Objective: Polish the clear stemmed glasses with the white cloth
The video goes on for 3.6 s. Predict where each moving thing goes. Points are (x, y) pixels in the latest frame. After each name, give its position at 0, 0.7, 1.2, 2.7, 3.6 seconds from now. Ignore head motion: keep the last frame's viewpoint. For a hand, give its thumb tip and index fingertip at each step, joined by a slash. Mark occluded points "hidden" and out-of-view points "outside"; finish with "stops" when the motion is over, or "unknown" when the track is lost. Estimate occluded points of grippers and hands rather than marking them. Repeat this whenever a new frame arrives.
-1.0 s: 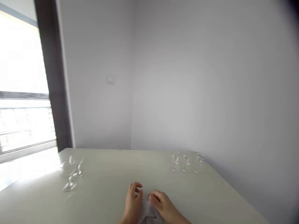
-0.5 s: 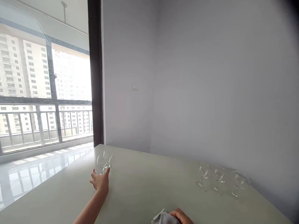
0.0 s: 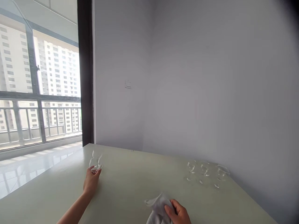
white cloth: (159, 210) (166, 201) (164, 213) (169, 213) (171, 216)
clear stemmed glass: (94, 167) (155, 200) (156, 212) (162, 213) (166, 217)
left hand: (101, 167)/(95, 166) (156, 200)/(153, 181) (150, 215)/(158, 198) (161, 214)/(158, 213) (164, 211)/outside
right hand: (168, 201)/(171, 210) (169, 206)/(161, 194) outside outside/(166, 221) outside/(172, 223)

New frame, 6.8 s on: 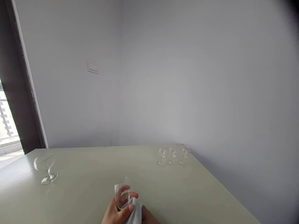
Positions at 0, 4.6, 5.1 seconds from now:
clear stemmed glass: (123, 195) (189, 166) (189, 166)
left hand: (131, 201)/(130, 188) (47, 173)/(25, 178) (58, 169)/(55, 168)

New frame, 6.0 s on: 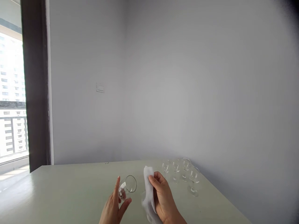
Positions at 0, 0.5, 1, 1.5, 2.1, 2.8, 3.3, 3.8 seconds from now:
white cloth: (149, 195) (133, 198) (137, 200) (140, 195) (137, 208) (135, 212) (133, 208) (150, 176)
clear stemmed glass: (128, 187) (127, 201) (130, 204) (133, 199) (131, 215) (128, 220) (126, 217) (130, 198)
left hand: (127, 194)/(119, 177) (122, 204)/(124, 185) (128, 208)/(127, 205) unknown
right hand: (149, 176)/(153, 183) (130, 222)/(124, 210) (137, 222)/(133, 207) (139, 218)/(134, 202) outside/(135, 213) outside outside (152, 186)/(142, 178)

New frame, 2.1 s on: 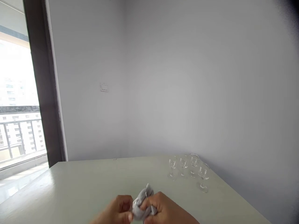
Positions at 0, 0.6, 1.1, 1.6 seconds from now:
white cloth: (143, 202) (142, 206) (139, 203) (155, 171)
clear stemmed glass: (138, 208) (135, 214) (133, 211) (136, 193)
left hand: (137, 217)/(135, 216) (132, 211)/(133, 221) (130, 214)/(132, 211) (129, 198)/(139, 201)
right hand: (147, 221)/(142, 208) outside/(141, 218) outside/(140, 222) (157, 181)/(148, 174)

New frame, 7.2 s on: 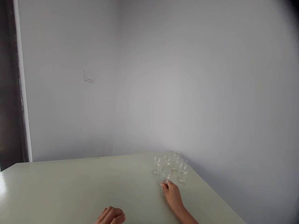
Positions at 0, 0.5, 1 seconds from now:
clear stemmed glass: (167, 177) (171, 171) (170, 172)
right hand: (163, 183)/(161, 186) (168, 176)/(168, 182) (161, 196)/(161, 206)

